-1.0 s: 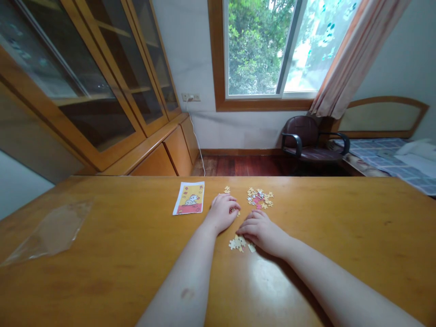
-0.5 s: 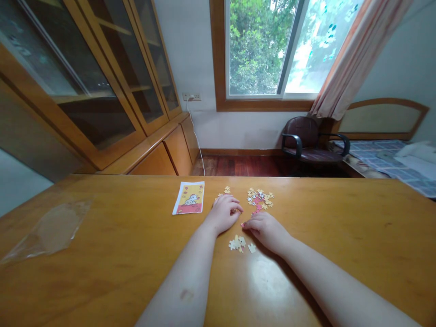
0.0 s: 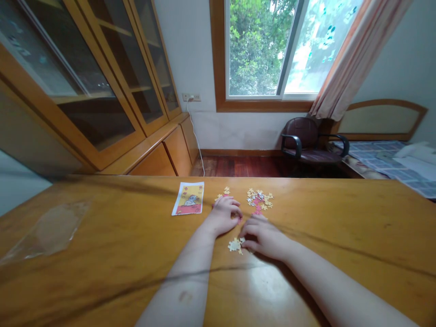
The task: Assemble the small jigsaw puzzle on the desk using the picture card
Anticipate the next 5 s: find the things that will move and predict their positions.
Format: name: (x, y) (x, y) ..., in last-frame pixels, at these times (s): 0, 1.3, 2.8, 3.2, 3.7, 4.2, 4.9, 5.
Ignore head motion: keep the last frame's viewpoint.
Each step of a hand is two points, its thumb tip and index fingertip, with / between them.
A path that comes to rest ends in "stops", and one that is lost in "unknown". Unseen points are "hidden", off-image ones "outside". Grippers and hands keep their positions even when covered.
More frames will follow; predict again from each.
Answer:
left hand: (238, 217)/(242, 219) (240, 217)/(242, 211) (241, 218)/(243, 213) (241, 221)/(242, 221) (241, 216)/(243, 214) (239, 212)/(242, 211) stops
right hand: (241, 246)/(241, 242) (247, 228)/(246, 229) (245, 235)/(243, 233) (243, 243)/(236, 235) (239, 247)/(237, 245) (242, 243)/(239, 240) (238, 246)/(239, 246) (240, 238)/(243, 239)

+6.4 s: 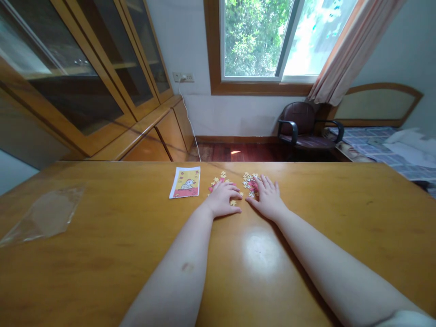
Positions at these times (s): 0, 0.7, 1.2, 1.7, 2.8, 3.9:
bunch of mostly yellow puzzle pieces: (217, 184) (218, 181) (229, 188) (224, 194) (251, 234) (251, 229)
left hand: (241, 212)/(243, 201) (240, 204)/(242, 189) (231, 189)/(230, 182) (220, 180)/(216, 174) (250, 203)/(247, 194) (249, 200)/(242, 190)
right hand: (247, 197)/(254, 178) (243, 185)/(242, 173) (244, 184)/(241, 173) (219, 186)/(218, 174) (249, 203)/(244, 197) (246, 186)/(251, 167)

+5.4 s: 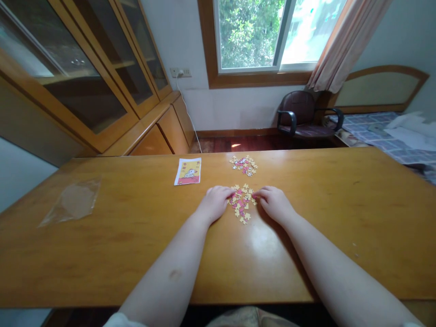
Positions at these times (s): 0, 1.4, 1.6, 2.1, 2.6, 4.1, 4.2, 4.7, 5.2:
left hand: (227, 198)/(237, 193) (222, 213)/(222, 209) (229, 211)/(230, 204) (236, 206)/(238, 205) (233, 200)/(235, 198) (243, 205)/(243, 192) (242, 206)/(242, 193) (241, 207)/(242, 195) (234, 203)/(241, 204)
right hand: (260, 197)/(253, 198) (259, 225)/(256, 228) (249, 227)/(249, 228) (250, 215)/(250, 216) (248, 213)/(243, 213) (245, 215)/(244, 203) (246, 213)/(246, 200) (246, 212)/(246, 199) (263, 198)/(259, 197)

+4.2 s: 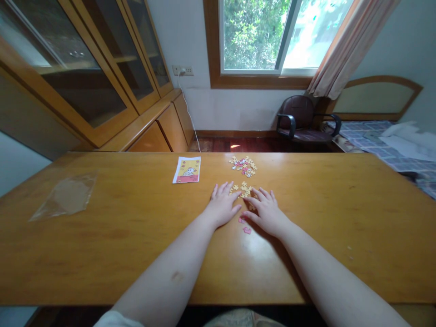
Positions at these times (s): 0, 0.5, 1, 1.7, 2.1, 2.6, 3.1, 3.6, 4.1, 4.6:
left hand: (240, 206)/(241, 193) (238, 207)/(240, 195) (232, 203)/(238, 204) (223, 201)/(231, 200) (221, 198)/(224, 197) (224, 198)/(226, 197) (222, 195)/(225, 196) stops
right hand: (243, 213)/(244, 200) (243, 212)/(243, 199) (261, 199)/(257, 197) (259, 204)/(252, 202) (260, 201)/(259, 199) (254, 195)/(256, 184) (252, 180)/(247, 175) (246, 172)/(241, 167) (256, 172)/(249, 176) (264, 174)/(259, 182)

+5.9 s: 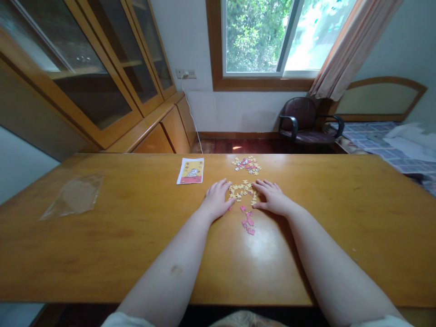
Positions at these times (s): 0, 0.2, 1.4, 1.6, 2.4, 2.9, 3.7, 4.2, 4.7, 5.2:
bunch of mostly yellow puzzle pieces: (242, 192) (239, 192) (230, 184) stops
pink puzzle piece: hidden hidden hidden hidden hidden (244, 224) (244, 225) (227, 225) stops
left hand: (234, 199)/(231, 185) (235, 198)/(232, 183) (225, 190)/(222, 180) (216, 194)/(217, 196) (222, 217)/(223, 212) (216, 218)/(217, 211) (243, 227)/(245, 227) (226, 228)/(223, 225) (217, 216)/(215, 213) (231, 224)/(231, 223)
right hand: (253, 205)/(252, 183) (247, 199)/(244, 183) (239, 186)/(238, 172) (248, 190)/(245, 181) (246, 196)/(245, 200) (246, 196)/(246, 201) (246, 196)/(246, 201) (246, 196)/(246, 201) (248, 198)/(246, 201) (253, 212)/(246, 213)

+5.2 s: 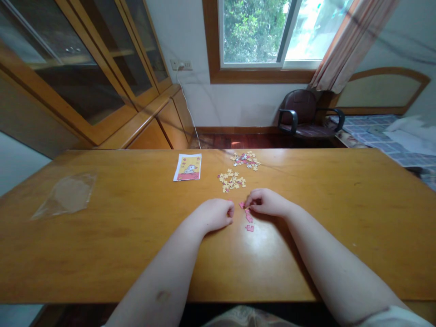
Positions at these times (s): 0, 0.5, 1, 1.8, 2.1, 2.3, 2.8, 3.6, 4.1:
pink and yellow puzzle piece: (229, 203) (229, 203) (229, 203) (229, 203) (224, 201) (221, 199) (219, 202) (220, 206) (227, 213)
left hand: (230, 220)/(230, 219) (228, 213)/(230, 214) (218, 210)/(218, 207) (230, 202)/(230, 199) (223, 200)/(225, 199) (220, 199)/(220, 198) (218, 203)/(219, 200) (220, 208)/(220, 206) (228, 214)/(227, 213)
right hand: (252, 209)/(245, 209) (251, 220)/(248, 220) (251, 226)/(250, 222) (241, 229)/(237, 221) (229, 232)/(225, 211) (231, 225)/(228, 206) (232, 229)/(228, 216) (232, 249)/(227, 226) (235, 247)/(228, 224)

